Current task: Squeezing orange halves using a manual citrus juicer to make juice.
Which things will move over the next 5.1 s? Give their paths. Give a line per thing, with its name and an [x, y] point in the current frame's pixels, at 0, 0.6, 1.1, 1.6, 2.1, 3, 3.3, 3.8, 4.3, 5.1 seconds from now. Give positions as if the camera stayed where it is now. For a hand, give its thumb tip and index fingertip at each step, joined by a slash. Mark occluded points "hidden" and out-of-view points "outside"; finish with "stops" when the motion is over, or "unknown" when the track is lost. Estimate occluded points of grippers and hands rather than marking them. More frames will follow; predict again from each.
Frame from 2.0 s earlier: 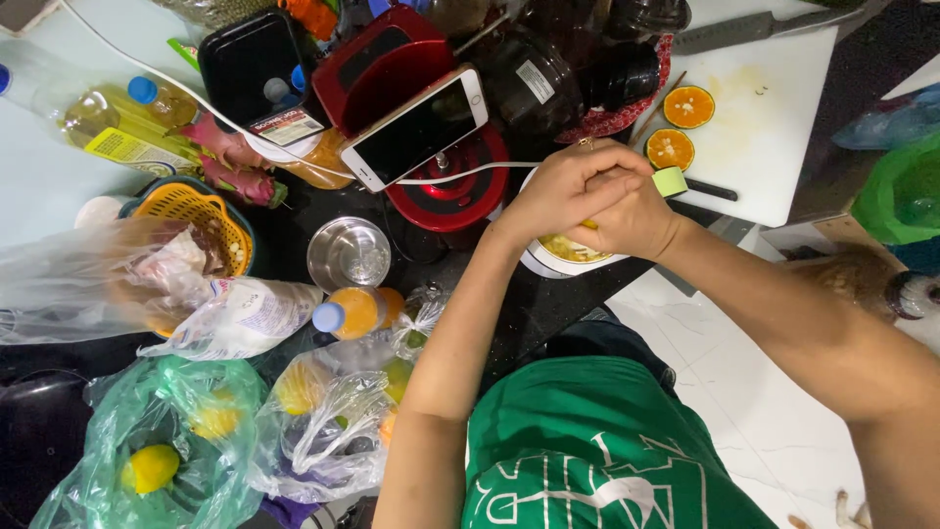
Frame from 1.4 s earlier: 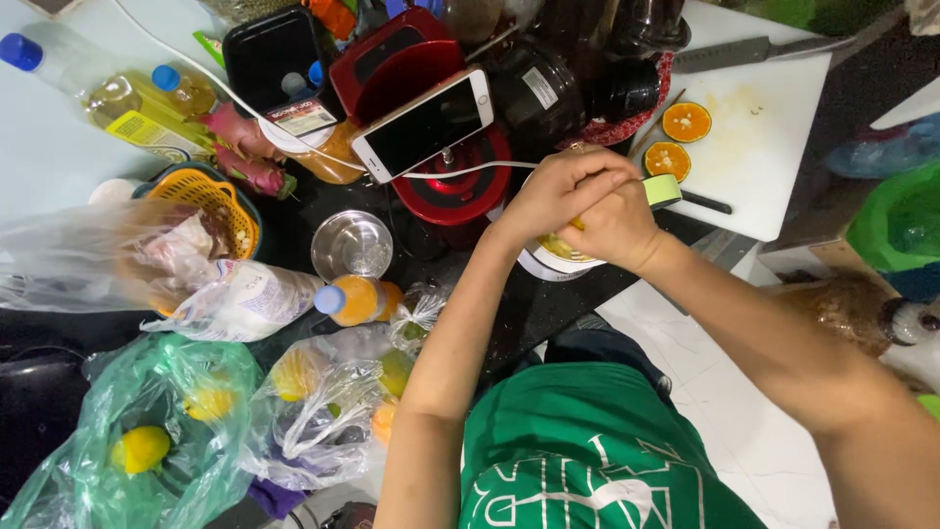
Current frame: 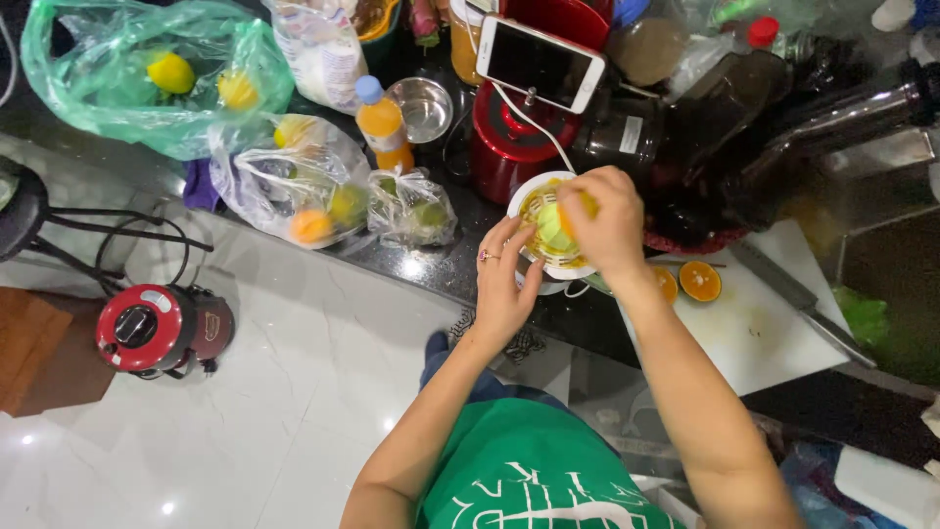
left hand: [539, 260]/[530, 225] [632, 229]/[637, 195] [625, 236]/[622, 234] [621, 238]/[626, 235] [622, 237]/[625, 234] [619, 235]/[624, 235] [620, 234]/[627, 235] [617, 238]/[625, 237] [620, 237]/[625, 231] [620, 234]/[623, 225]
right hand: [568, 190]/[568, 188] [554, 216]/[566, 183] [554, 228]/[580, 201] [555, 226]/[579, 204] [548, 222]/[574, 204] [551, 212]/[589, 195] [551, 215]/[581, 201] [551, 215]/[582, 201] [545, 230]/[567, 211] [544, 240]/[562, 221]

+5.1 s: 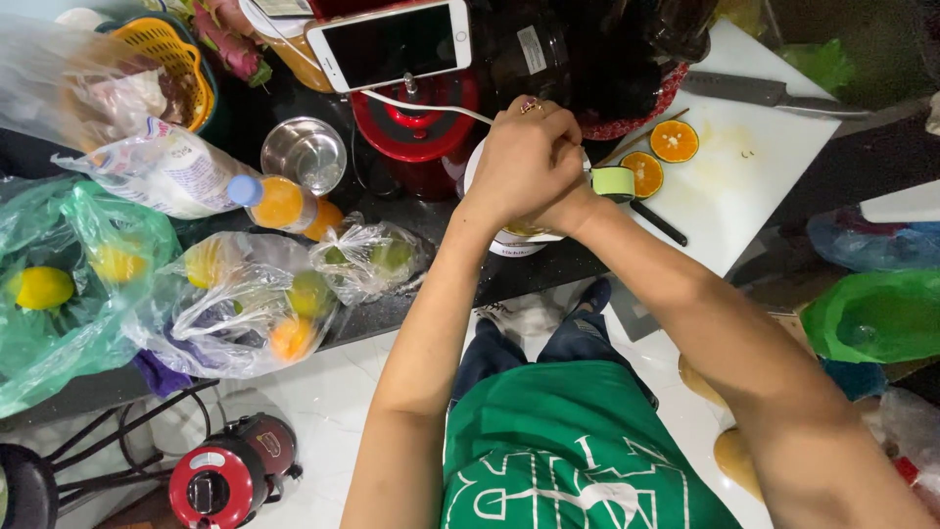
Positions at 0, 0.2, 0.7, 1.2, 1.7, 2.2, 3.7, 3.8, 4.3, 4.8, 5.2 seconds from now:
left hand: [572, 153]/[569, 141] [569, 145]/[564, 133] [568, 127]/[557, 115] [565, 118]/[549, 108] [560, 116]/[544, 108] [564, 125]/[548, 115] [441, 177]/[433, 161] [429, 208]/[423, 198] [475, 271]/[470, 256] [485, 270]/[474, 267] [483, 273]/[473, 271]
right hand: [496, 195]/[502, 166] [499, 204]/[499, 181] [501, 200]/[481, 173] [498, 194]/[475, 174] [496, 185]/[471, 166] [500, 181]/[474, 157] [491, 161]/[492, 155] [489, 158]/[492, 153] [492, 164]/[490, 161] [499, 170]/[497, 165] [498, 177]/[496, 171]

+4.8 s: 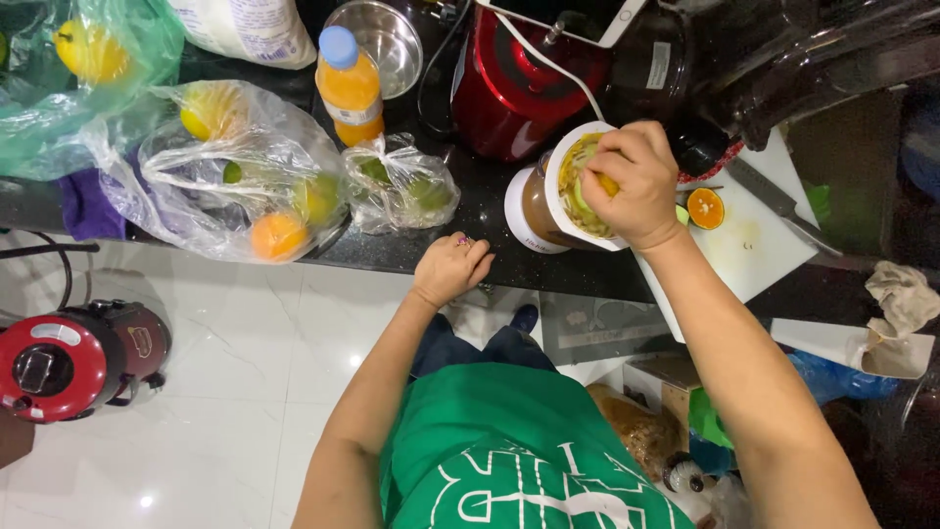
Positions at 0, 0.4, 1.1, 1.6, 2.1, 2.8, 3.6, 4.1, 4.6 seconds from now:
squeezed orange half: [608, 182] [605, 180] [610, 164] [602, 178] [597, 163] [597, 164] [601, 163] [603, 172] [603, 178]
right hand: [586, 169]/[591, 163] [585, 175]/[588, 168] [594, 151]/[601, 138] [587, 197]/[584, 164] [581, 156]/[594, 151] [578, 157]/[593, 155] [595, 157]/[600, 142] [589, 154]/[599, 156] [588, 160]/[598, 161]

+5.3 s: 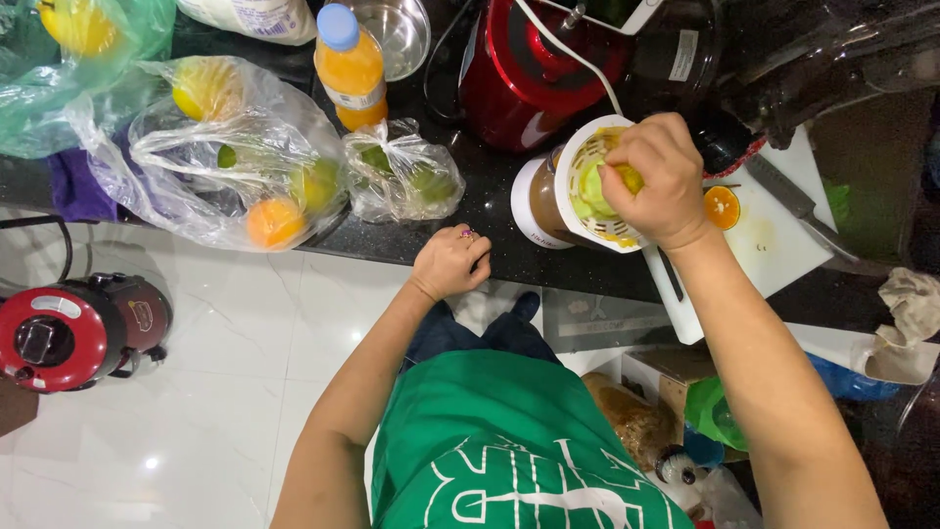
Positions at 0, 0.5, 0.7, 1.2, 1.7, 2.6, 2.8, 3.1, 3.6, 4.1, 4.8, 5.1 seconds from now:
squeezed orange half: [629, 178] [626, 182] [619, 169] [611, 154] [646, 164] [717, 185] [758, 219] [731, 197] [713, 166] [615, 143] [610, 156] [613, 154]
right hand: [608, 165]/[615, 161] [604, 166]/[614, 163] [604, 152]/[614, 156] [602, 139]/[610, 144] [598, 140]/[604, 125] [763, 155]/[757, 148] [834, 195]/[809, 186] [832, 188]/[779, 165] [706, 164]/[728, 126] [588, 144]/[616, 131] [591, 153]/[607, 148] [589, 153]/[603, 150]

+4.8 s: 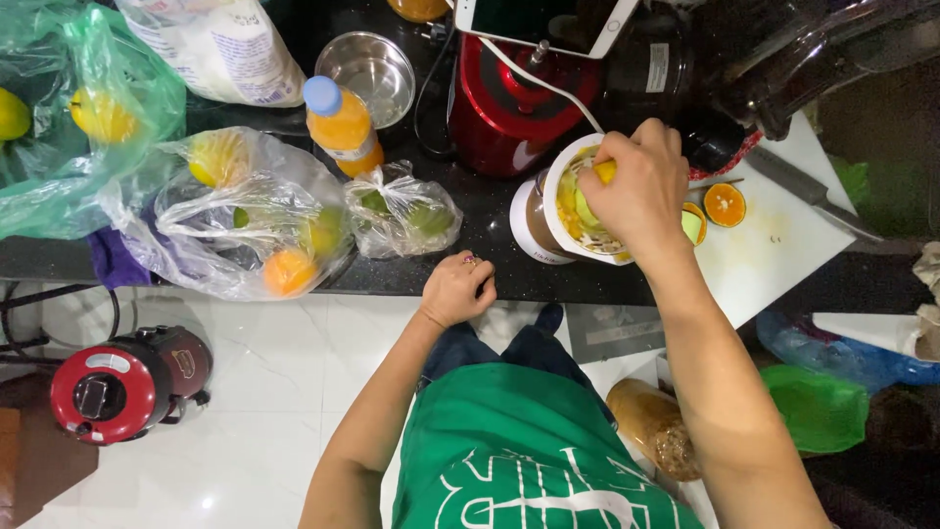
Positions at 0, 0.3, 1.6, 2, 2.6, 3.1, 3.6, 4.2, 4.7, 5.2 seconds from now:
left hand: [490, 280]/[484, 278] [489, 278]/[484, 278] [684, 172]/[677, 138] [673, 167]/[667, 128] [671, 175]/[669, 134] [675, 189]/[677, 144] [679, 195]/[684, 149] [672, 187]/[681, 152] stops
right hand: [586, 172]/[601, 165] [584, 171]/[597, 167] [590, 171]/[590, 140] [581, 178]/[577, 151] [583, 180]/[582, 153] [586, 176]/[592, 139] [590, 164]/[599, 124] [582, 172]/[593, 147] stops

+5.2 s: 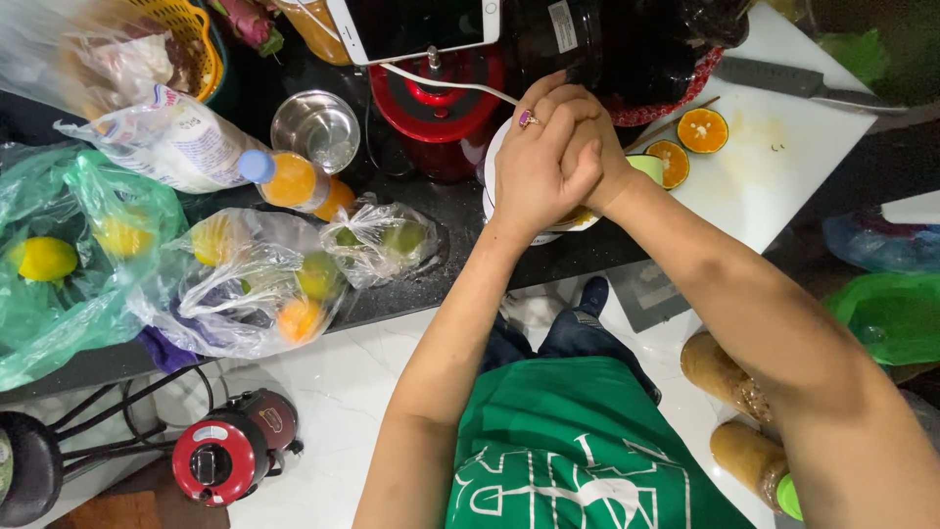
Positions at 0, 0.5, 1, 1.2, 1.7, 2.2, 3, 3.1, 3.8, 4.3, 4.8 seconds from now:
squeezed orange half: hidden hidden hidden hidden hidden hidden hidden hidden [533, 150] [776, 159] [878, 203]
left hand: [593, 143]/[590, 108] [588, 144]/[586, 110] [584, 141]/[580, 107] [583, 143]/[579, 109] [582, 145]/[580, 111] [582, 147]/[580, 111] [583, 152]/[583, 118] [583, 152]/[584, 118] [473, 238]/[460, 215] [498, 315]/[499, 304] [514, 309]/[510, 307]
right hand: [533, 146]/[534, 123] [529, 149]/[525, 122] [525, 153]/[525, 124] [528, 154]/[526, 126] [527, 152]/[525, 124] [525, 153]/[525, 127] [524, 156]/[523, 123] [523, 155]/[523, 121] [513, 146]/[519, 141] [894, 98]/[813, 115] outside/[923, 188]

